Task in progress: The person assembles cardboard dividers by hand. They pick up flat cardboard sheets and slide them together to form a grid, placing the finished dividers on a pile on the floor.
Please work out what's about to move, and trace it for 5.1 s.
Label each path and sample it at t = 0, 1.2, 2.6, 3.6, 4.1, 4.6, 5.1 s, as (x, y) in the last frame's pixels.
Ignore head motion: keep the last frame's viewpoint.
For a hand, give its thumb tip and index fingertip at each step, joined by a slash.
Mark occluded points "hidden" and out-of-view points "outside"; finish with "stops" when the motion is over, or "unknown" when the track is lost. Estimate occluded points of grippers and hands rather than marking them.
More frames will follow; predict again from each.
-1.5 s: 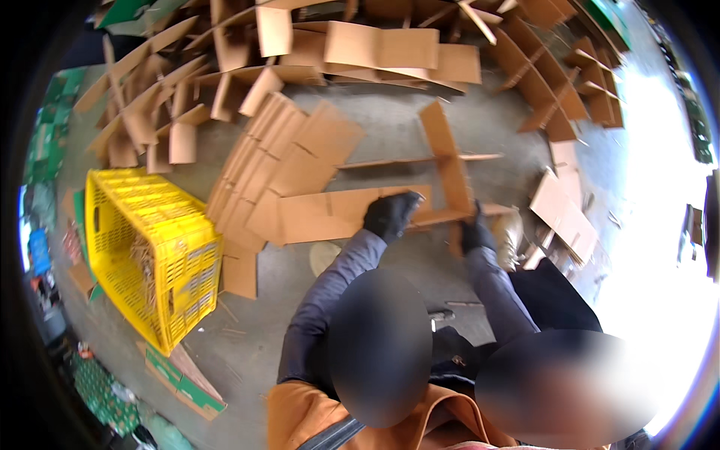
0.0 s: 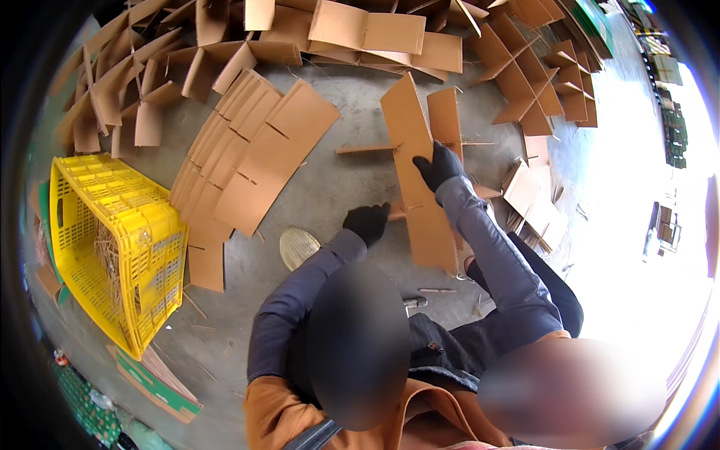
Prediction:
partly assembled cardboard divider: (450, 157) (444, 175) hidden hidden hidden hidden hidden
slotted cardboard sheet: hidden hidden (341, 177) (401, 181) (424, 150) (422, 141) (404, 158)
slotted cardboard sheet: hidden hidden (335, 164) (345, 184) (388, 132) (381, 87) (376, 131)
slotted cardboard sheet: hidden hidden (257, 180) (257, 180) (254, 181) (356, 190) (370, 199)
left hand: (384, 214)/(389, 199) (374, 158)/(367, 144) (314, 172)/(311, 169) (358, 187)/(366, 180) (268, 183)/(240, 164) (368, 188)/(375, 180) (381, 200)/(388, 193)
right hand: (419, 159)/(426, 148) (393, 173)/(406, 171) (367, 171)/(358, 180) (398, 171)/(406, 140) (428, 174)/(453, 151) (426, 199)/(434, 190) (408, 214)/(419, 208)

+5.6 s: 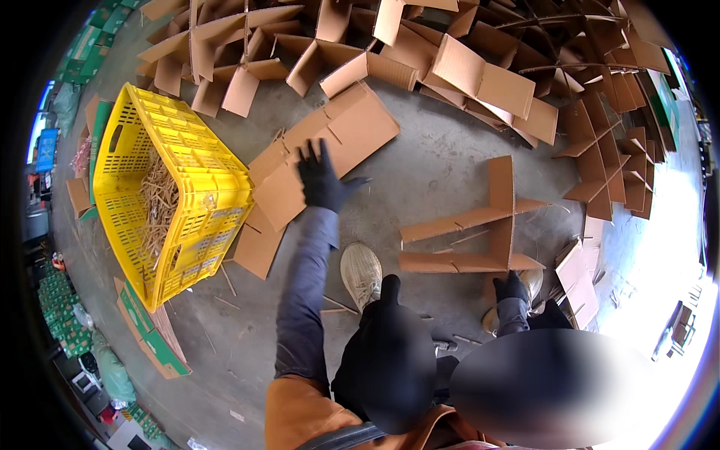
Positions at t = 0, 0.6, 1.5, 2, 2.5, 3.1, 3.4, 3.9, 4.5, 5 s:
slotted cardboard sheet: (501, 223) (525, 234) (506, 213) (506, 228) (505, 220) (507, 219) (537, 182) hidden hidden hidden
slotted cardboard sheet: (472, 219) (535, 204) (454, 209) (455, 203) (493, 202) (480, 206) (498, 186) hidden hidden hidden
slotted cardboard sheet: (467, 262) (531, 257) (460, 259) (458, 261) (463, 260) (460, 259) (492, 253) hidden hidden hidden
slotted cardboard sheet: (326, 152) (485, 169) (479, 239) (472, 229) (469, 226) (462, 224) (490, 175) hidden hidden hidden
slotted cardboard sheet: hidden hidden hidden hidden hidden hidden (326, 160) (382, 176) (367, 198) (414, 213)
slotted cardboard sheet: hidden hidden hidden hidden hidden hidden hidden (358, 151) (350, 170) (420, 171)
left hand: (363, 183)/(332, 147) (429, 243)/(428, 206) (440, 261)/(443, 249) (443, 262)/(443, 255) (445, 210)/(453, 203) (356, 158)/(328, 136) (336, 169)/(300, 141) (359, 203)/(341, 175) (350, 180)/(345, 182) (403, 183)/(399, 185)
right hand: (494, 277)/(506, 273) (491, 191)/(503, 186) (480, 209)/(490, 203) (464, 221)/(478, 218) (469, 224)/(483, 204) (455, 225)/(480, 203) (500, 233)/(518, 218) (410, 147)/(417, 151) (393, 207)/(396, 215) (447, 212)/(443, 208)

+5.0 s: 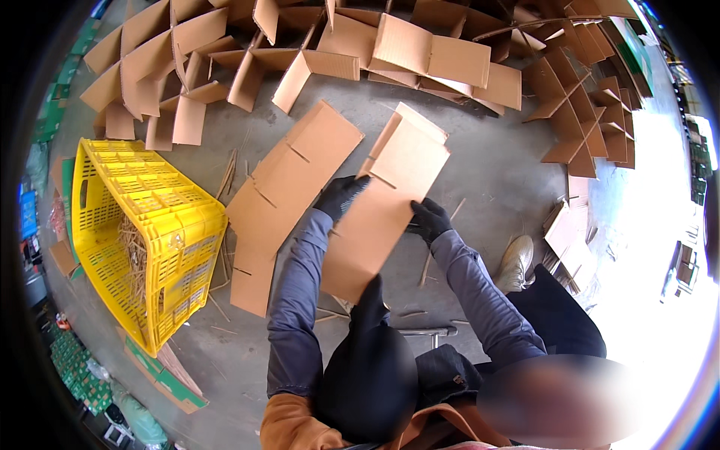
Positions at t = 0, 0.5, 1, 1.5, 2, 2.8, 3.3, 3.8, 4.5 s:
slotted cardboard sheet: (382, 208) (422, 187) (463, 192) (417, 204) (483, 206) (475, 186) (449, 179) (481, 199) hidden
slotted cardboard sheet: (380, 163) (411, 146) (363, 199) (378, 201) (457, 162) (427, 142) (413, 155) (443, 178) (418, 180)
slotted cardboard sheet: (295, 174) (295, 174) (295, 174) (295, 174) (293, 176) (407, 227) (412, 225) (448, 241) (414, 249)
slotted cardboard sheet: hidden hidden hidden hidden hidden (290, 177) (290, 177) (296, 174) (457, 202)
left hand: (363, 180)/(361, 182) (397, 170)/(394, 167) (393, 190)/(393, 181) (405, 197)/(402, 186) (315, 181)/(285, 157) (435, 222)/(438, 218) (442, 227)/(442, 222) (305, 212)/(274, 175) (402, 181)/(405, 162)
right hand: (417, 200)/(413, 196) (453, 192)/(442, 189) (465, 193)/(476, 180) (415, 201)/(427, 163) (473, 231)/(497, 216) (482, 228)/(496, 213) (441, 226)/(465, 198) (487, 238)/(502, 213) (466, 187)/(478, 167)

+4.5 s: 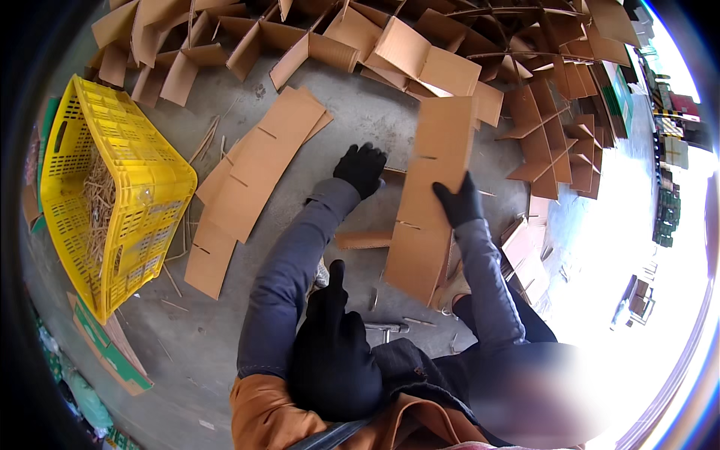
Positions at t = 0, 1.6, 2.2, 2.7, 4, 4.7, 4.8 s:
slotted cardboard sheet: hidden (450, 194) outside hidden hidden hidden hidden
slotted cardboard sheet: (382, 238) (410, 234) hidden hidden hidden hidden hidden
slotted cardboard sheet: (430, 200) (404, 203) hidden hidden hidden hidden hidden
slotted cardboard sheet: (261, 163) (261, 163) (292, 168) (413, 220) (424, 180) (391, 142) (386, 139)
slotted cardboard sheet: hidden hidden (247, 173) (278, 169) (387, 161) (359, 139) (354, 126)
slotted cardboard sheet: hidden hidden (207, 237) (207, 237) (250, 217) (364, 209) (368, 200)
left hand: (381, 173)/(387, 156) (389, 238)/(391, 234) (309, 199)/(283, 160) (311, 178)/(294, 133) (249, 224)/(234, 202) (380, 205)/(376, 200) (375, 198)/(371, 193)
right hand: (441, 186)/(454, 171) (404, 188)/(417, 188) outside (430, 193)/(436, 185) (433, 224)/(445, 215) (401, 212)/(409, 209) (394, 204)/(403, 201)

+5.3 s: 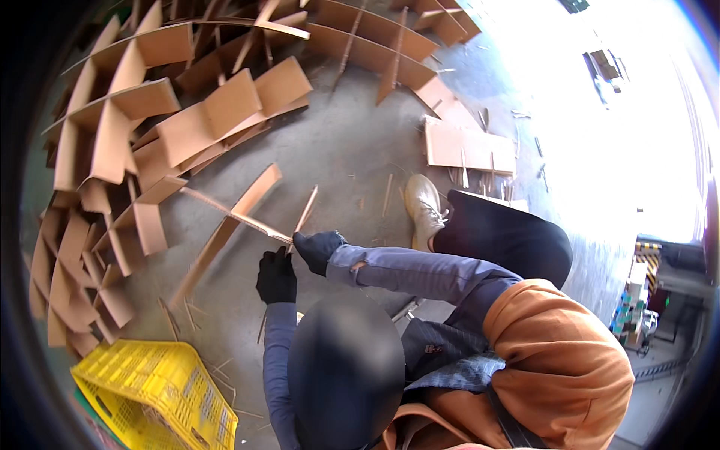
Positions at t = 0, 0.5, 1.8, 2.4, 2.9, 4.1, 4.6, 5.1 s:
slotted cardboard sheet: (250, 222) (262, 214) (259, 199) stops
slotted cardboard sheet: (287, 253) (285, 220) (291, 214) stops
stack of slotted cardboard sheets: (469, 146) (469, 146) (475, 148) (460, 164) (492, 105) (409, 154) (415, 151) (406, 156)
bunch of thin cardboard scraps: hidden hidden hidden hidden (451, 68) (414, 146) (384, 171) (417, 123)
left hand: (288, 256)/(284, 248) (278, 237)/(272, 228) (422, 167)/(411, 166) (424, 166)/(429, 168) (457, 134)/(414, 93) (388, 215)/(364, 176) (390, 212)/(372, 188) (391, 210)/(370, 188)
right hand: (307, 252)/(303, 242) (375, 184)/(370, 175) (515, 131)/(515, 122) (465, 157)/(461, 138) (502, 117)/(493, 108) (426, 210)/(440, 173) (391, 151)/(382, 160) (408, 130)/(413, 129)

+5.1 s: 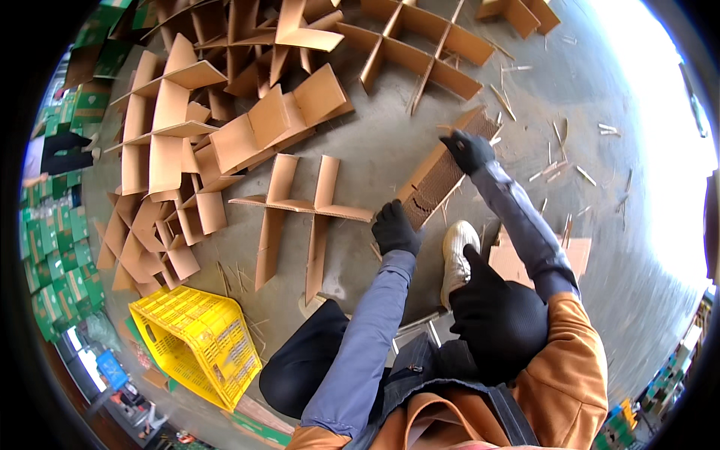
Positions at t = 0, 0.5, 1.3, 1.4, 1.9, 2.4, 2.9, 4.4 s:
slotted cardboard sheet: (302, 207) (302, 207) (302, 207) (302, 207) (302, 207) (302, 207) (277, 194) (52, 121)
slotted cardboard sheet: (273, 219) (273, 219) (273, 219) (273, 219) (273, 219) (277, 230) (280, 240) hidden
slotted cardboard sheet: hidden hidden hidden hidden (264, 314) (237, 263) (279, 251) (44, 168)
stack of slotted cardboard sheets: (441, 171) (391, 194) (275, 326) (281, 322) (263, 316) (250, 334) (250, 334) (250, 316)
bunch of thin cardboard scraps: (456, 133) (525, 187) (155, 379) (179, 365) hidden hidden hidden hidden
left hand: (421, 226)/(397, 203) (359, 241)/(333, 208) (294, 343)/(281, 339) (292, 337)/(273, 336) (293, 326)/(258, 325) (288, 312)/(243, 303) (276, 259)/(274, 254) (287, 314)/(255, 310)
right hand: (443, 142)/(453, 139) (531, 168)/(524, 164) (154, 391)/(145, 368) (184, 374)/(167, 346) (334, 249)/(338, 245) (253, 284)/(253, 267) (268, 251)/(268, 238) (51, 183)/(45, 151)

